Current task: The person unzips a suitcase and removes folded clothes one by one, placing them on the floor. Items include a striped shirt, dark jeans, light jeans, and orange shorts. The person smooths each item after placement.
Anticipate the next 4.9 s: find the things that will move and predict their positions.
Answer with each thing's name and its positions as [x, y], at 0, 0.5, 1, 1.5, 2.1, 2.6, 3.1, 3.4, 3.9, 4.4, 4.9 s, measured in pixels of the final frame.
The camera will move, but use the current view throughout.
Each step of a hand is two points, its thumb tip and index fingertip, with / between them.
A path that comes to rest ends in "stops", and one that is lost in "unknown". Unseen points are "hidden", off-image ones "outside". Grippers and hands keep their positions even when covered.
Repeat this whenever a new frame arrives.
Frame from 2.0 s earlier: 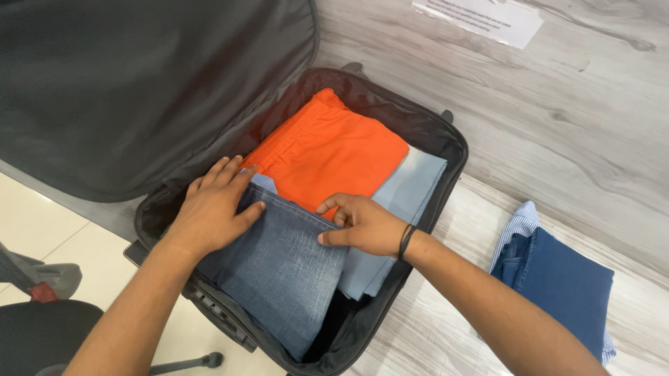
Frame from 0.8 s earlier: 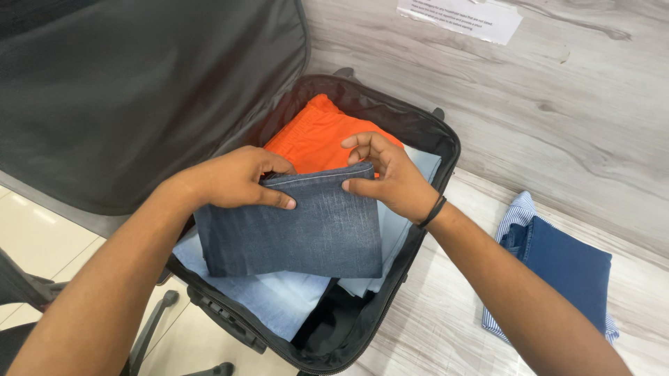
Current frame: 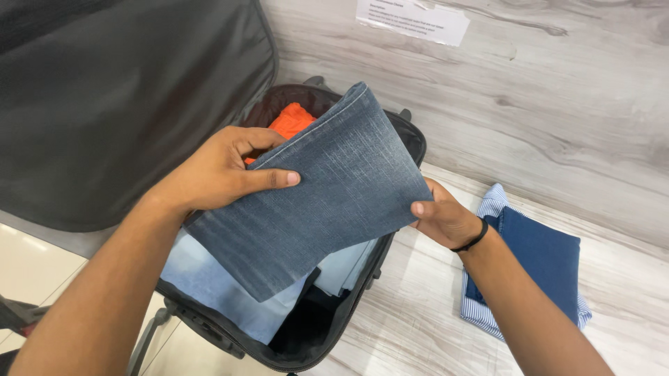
folded dark blue-grey jeans: [311, 193] [399, 201] [483, 238] [556, 277] [540, 277] [527, 281] stops
left hand: [296, 182]/[302, 166] [387, 173]/[390, 159] [484, 206]/[474, 209] [558, 246]/[537, 245] [528, 258]/[506, 246] [517, 259]/[491, 240] [574, 267]/[568, 222] [554, 278]/[538, 236] [541, 281]/[525, 239] stops
right hand: [417, 207]/[384, 178] [445, 267]/[425, 219] [510, 301]/[518, 240] [605, 326]/[614, 274] [589, 313]/[601, 271] [574, 308]/[586, 273] [566, 288]/[586, 250] [545, 289]/[562, 254] [539, 290]/[558, 255] [538, 290]/[560, 255] [541, 289]/[555, 258]

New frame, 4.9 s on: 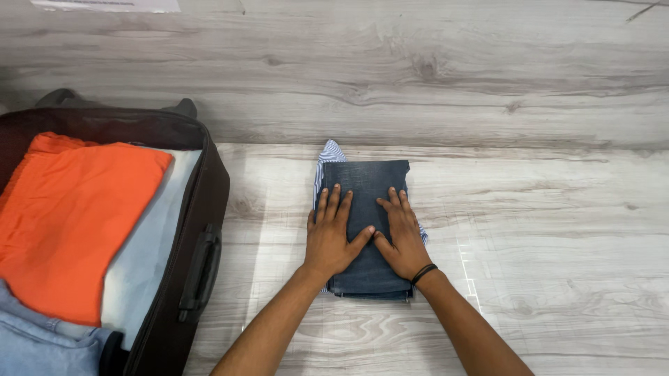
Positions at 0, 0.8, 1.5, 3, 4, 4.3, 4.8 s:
left hand: [373, 230]/[349, 193] [369, 261]/[344, 217] [369, 268]/[331, 216] [375, 274]/[333, 217] [298, 339]/[260, 267] outside/[111, 312] outside
right hand: [375, 234]/[379, 200] [374, 259]/[382, 214] [385, 251]/[399, 211] [385, 250]/[398, 210] [319, 275]/[321, 215] [216, 332]/[200, 256] outside/[33, 328]

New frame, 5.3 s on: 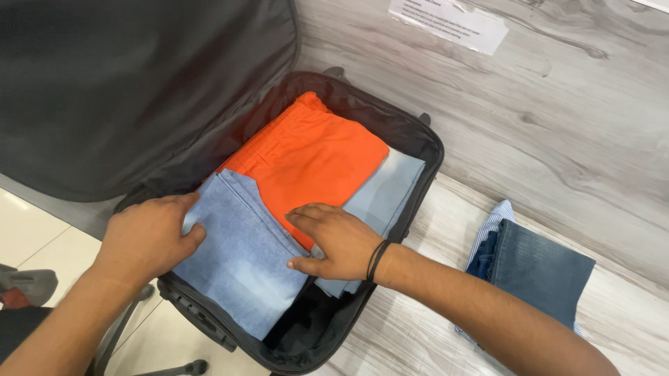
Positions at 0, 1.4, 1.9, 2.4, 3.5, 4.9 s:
folded light blue faded jeans: [240, 254] [247, 259] [250, 259] [251, 253] [301, 202] [433, 241]
left hand: [200, 230]/[193, 197] [177, 238]/[179, 192] [189, 236]/[187, 182] [202, 214]/[188, 174] [255, 195]/[242, 163] [417, 247]/[405, 171]
right hand: [293, 266]/[292, 216] [260, 240]/[251, 201] [258, 257]/[254, 217] [270, 232]/[260, 210] [342, 190]/[337, 155] [501, 248]/[494, 214]

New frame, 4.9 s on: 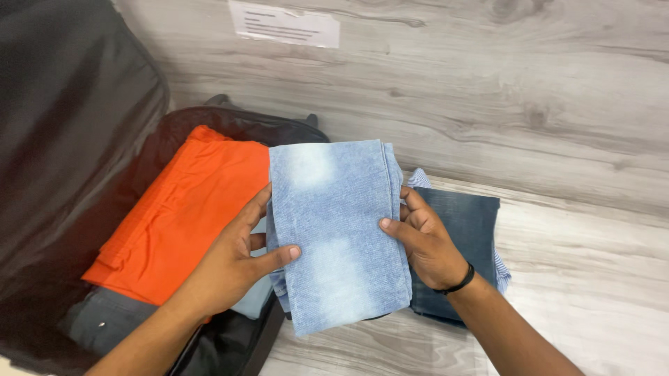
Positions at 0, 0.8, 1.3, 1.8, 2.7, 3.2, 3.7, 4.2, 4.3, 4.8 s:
folded light blue faded jeans: [337, 235] [450, 249] [475, 250] [471, 255] [466, 255] [473, 255] [468, 251] stops
left hand: [299, 251]/[278, 181] [410, 258]/[389, 189] [440, 259]/[423, 198] [431, 263]/[423, 208] [427, 266]/[415, 211] [467, 229]/[444, 184] [455, 260]/[432, 205] [454, 257]/[431, 206] [454, 257]/[430, 207] [443, 289]/[419, 223]
right hand: [384, 222]/[378, 192] [489, 244]/[482, 214] [508, 250]/[505, 223] [499, 258]/[501, 232] [491, 266]/[514, 230] [493, 267]/[508, 234] [493, 274]/[500, 233] [497, 270]/[497, 235] [499, 269]/[496, 236] [515, 296]/[502, 241]

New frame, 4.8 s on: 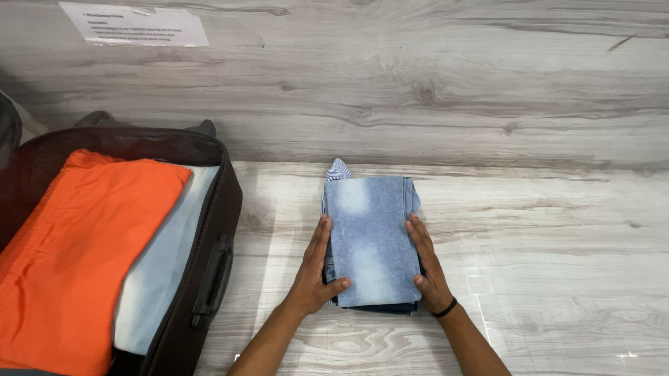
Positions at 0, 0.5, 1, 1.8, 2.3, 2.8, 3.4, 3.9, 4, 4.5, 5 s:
left hand: [351, 283]/[328, 220] [359, 289]/[333, 224] [357, 286]/[333, 223] [360, 302]/[337, 227] [348, 290]/[332, 225] [343, 229]/[324, 183] [352, 223]/[332, 181] [352, 223]/[332, 183] [351, 223]/[330, 183] [345, 228]/[331, 192] [340, 205]/[327, 171]
right hand: [416, 276]/[406, 224] [409, 270]/[401, 226] [413, 267]/[401, 225] [411, 274]/[404, 227] [429, 263]/[413, 225] [410, 213]/[411, 179] [399, 217]/[401, 186] [399, 218]/[401, 187] [399, 218]/[401, 187] [397, 221]/[400, 187] [381, 205]/[382, 183]

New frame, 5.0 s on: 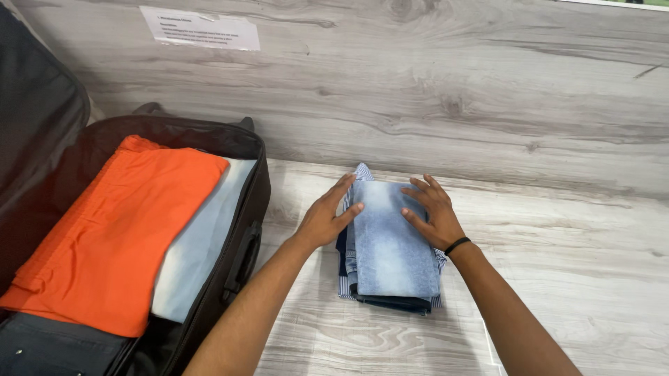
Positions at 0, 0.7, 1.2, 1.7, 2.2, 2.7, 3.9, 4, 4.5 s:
folded orange shorts: [120, 235] [120, 235] [120, 235] [120, 235] [120, 235] [120, 235] [137, 233] [138, 232] [142, 229]
left hand: [364, 207]/[352, 175] [299, 212]/[290, 167] [232, 265]/[227, 210] [171, 265]/[152, 210] [123, 278]/[107, 224] [97, 257]/[70, 211] [100, 228]/[63, 208] [99, 228]/[63, 199] [89, 227]/[69, 199]
right hand: [402, 211]/[403, 190] [319, 210]/[317, 172] [239, 251]/[229, 202] [152, 258]/[150, 207] [100, 260]/[122, 220] [144, 216]/[187, 178] [160, 189]/[170, 174] [159, 192]/[171, 177] [161, 208]/[173, 183]

